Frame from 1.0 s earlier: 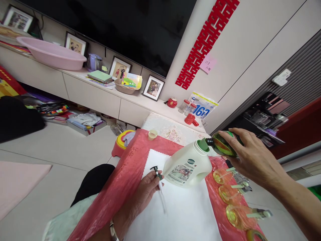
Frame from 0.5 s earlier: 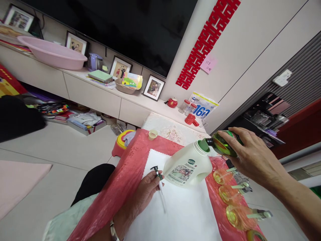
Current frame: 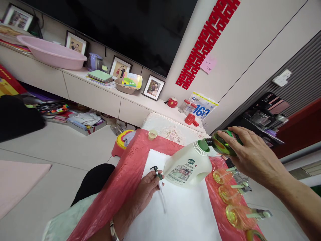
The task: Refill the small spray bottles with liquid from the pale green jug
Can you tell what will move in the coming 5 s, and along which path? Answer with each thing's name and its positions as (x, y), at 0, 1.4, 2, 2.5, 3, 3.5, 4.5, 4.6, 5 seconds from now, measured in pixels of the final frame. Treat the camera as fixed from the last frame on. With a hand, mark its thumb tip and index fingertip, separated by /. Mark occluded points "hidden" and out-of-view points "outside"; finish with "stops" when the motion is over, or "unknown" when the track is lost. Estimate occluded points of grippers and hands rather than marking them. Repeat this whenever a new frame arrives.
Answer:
dark green round bottle: (224, 143) (221, 140) (221, 137) (221, 136) (222, 134) (222, 134) (184, 197) (177, 198) (174, 203)
black pump head with tube: (157, 173) (157, 174) (157, 174) (157, 173) (157, 173) (157, 172) (133, 159) (133, 161) (150, 169)
left hand: (162, 176)/(163, 173) (161, 176)/(163, 173) (161, 176)/(163, 173) (161, 176)/(163, 173) (161, 176)/(162, 173) (161, 176)/(163, 172) (136, 160)/(131, 156) (137, 163)/(133, 158) (156, 174)/(150, 164)
right hand: (234, 147)/(219, 134) (236, 141)/(215, 132) (233, 137)/(214, 131) (236, 136)/(213, 130) (235, 135)/(215, 129) (237, 138)/(215, 131) (182, 204)/(187, 179) (177, 207)/(182, 182) (173, 215)/(179, 187)

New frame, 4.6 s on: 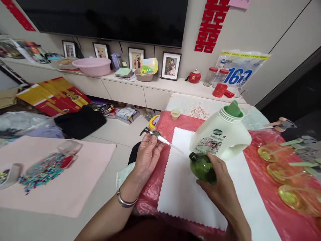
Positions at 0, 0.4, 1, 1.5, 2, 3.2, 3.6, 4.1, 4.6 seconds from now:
dark green round bottle: (203, 167) (200, 171) (196, 174) (196, 175) (196, 175) stops
black pump head with tube: (154, 134) (169, 139) (179, 146) (184, 150) (186, 152) (190, 151) (187, 154) stops
left hand: (157, 135)/(154, 132) (175, 143)/(169, 136) (184, 153)/(179, 143) (190, 158)/(186, 146) (191, 161)/(190, 149) (192, 162)/(191, 152) (194, 165)/(189, 151) (193, 162)/(190, 151) (196, 166)/(189, 150)
right hand: (204, 175)/(208, 153) (201, 181)/(205, 158) (191, 182)/(200, 159) (191, 184)/(201, 159) (193, 185)/(201, 159) (194, 188)/(200, 160) (193, 189)/(199, 161) (195, 189)/(198, 161) (195, 191)/(199, 161)

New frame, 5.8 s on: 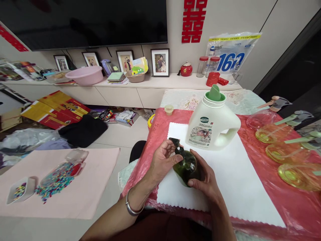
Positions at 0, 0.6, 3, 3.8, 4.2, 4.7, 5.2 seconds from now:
dark green round bottle: (187, 167) (187, 173) (183, 105) stops
black pump head with tube: (177, 145) (182, 147) (184, 92) stops
yellow ribbed spray bottle: (296, 176) (296, 176) (296, 176) (293, 175) (292, 175) (211, 179) (201, 191)
gray trigger spray head: (318, 173) (318, 173) (318, 173) outside outside (238, 155) (218, 157)
left hand: (185, 157)/(178, 143) (185, 182)/(189, 152) (180, 126)/(180, 113) (173, 157)/(176, 147) (173, 157)/(176, 148) (200, 161)/(206, 153) (211, 173)/(215, 162)
right hand: (188, 180)/(190, 152) (200, 186)/(189, 154) (238, 183)/(216, 157) unknown

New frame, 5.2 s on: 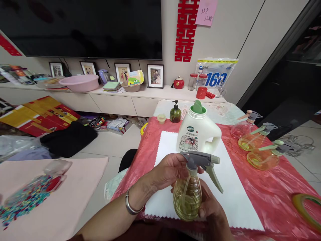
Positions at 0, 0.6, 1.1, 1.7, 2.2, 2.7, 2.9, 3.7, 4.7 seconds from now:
yellow ribbed spray bottle: (187, 197) (187, 190) (187, 187) (185, 183) (209, 179) (234, 164) (243, 140) (235, 107) (227, 101)
gray trigger spray head: (199, 161) (190, 155) (188, 155) (157, 135) (155, 139) (159, 142) (157, 142) stops
left hand: (192, 175)/(197, 166) (190, 171)/(192, 161) (189, 169)/(194, 160) (168, 148)/(166, 137) (162, 144)/(162, 141) (168, 148)/(168, 148) stops
right hand: (203, 217)/(181, 181) (198, 209)/(182, 176) (196, 206)/(183, 172) (192, 204)/(182, 168) (221, 195)/(207, 162) (235, 173)/(241, 152) (235, 149)/(250, 129) (227, 118)/(234, 93) (223, 108)/(224, 88)

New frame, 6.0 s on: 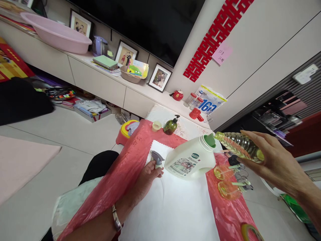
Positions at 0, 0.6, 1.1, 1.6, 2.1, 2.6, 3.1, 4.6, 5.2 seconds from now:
yellow ribbed spray bottle: (242, 147) (242, 147) (242, 146) (242, 144) (242, 142) (240, 140) (239, 138) (239, 171) (179, 185)
gray trigger spray head: (157, 159) (157, 159) (157, 159) (157, 159) (157, 159) (157, 159) (157, 159) (157, 158) (117, 135)
left hand: (162, 168)/(163, 165) (162, 168)/(162, 166) (162, 168)/(162, 165) (162, 168)/(163, 165) (162, 168)/(163, 165) (162, 168)/(163, 166) (162, 167)/(163, 165) (162, 168)/(162, 165) (123, 140)/(124, 134)
right hand: (241, 153)/(241, 133) (242, 153)/(241, 132) (243, 152)/(242, 132) (245, 150)/(242, 130) (246, 147)/(242, 129) (244, 144)/(239, 128) (244, 142)/(238, 127) (232, 174)/(241, 152) (177, 190)/(185, 172)

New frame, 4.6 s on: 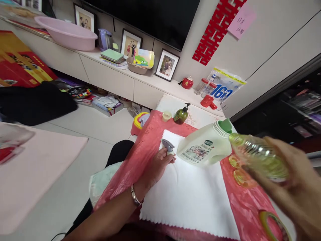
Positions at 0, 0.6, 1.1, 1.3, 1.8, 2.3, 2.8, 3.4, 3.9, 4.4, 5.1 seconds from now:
yellow ribbed spray bottle: (260, 157) (192, 170) (189, 171) (186, 171) (184, 174) (185, 175) (182, 174) (180, 172) (178, 173) (179, 173) (176, 174)
gray trigger spray head: (168, 146) (129, 123) (160, 135) (169, 140) (176, 146) (177, 147) (175, 145) (180, 143) (177, 142) (179, 144) (173, 149)
left hand: (174, 155)/(174, 152) (135, 128)/(136, 122) (174, 146)/(165, 132) (180, 153)/(173, 140) (185, 161)/(180, 148) (186, 162)/(183, 151) (185, 156)/(182, 150) (188, 157)/(183, 149) (185, 156)/(178, 145) (183, 156)/(180, 147) (186, 157)/(179, 152)
right hand: (251, 160)/(264, 137) (190, 175)/(197, 159) (187, 178)/(195, 159) (183, 178)/(193, 158) (180, 180)/(190, 160) (180, 180)/(190, 161) (177, 179)/(188, 161) (175, 178)/(186, 160) (173, 179)/(185, 160) (174, 178)/(185, 159) (171, 182)/(181, 159)

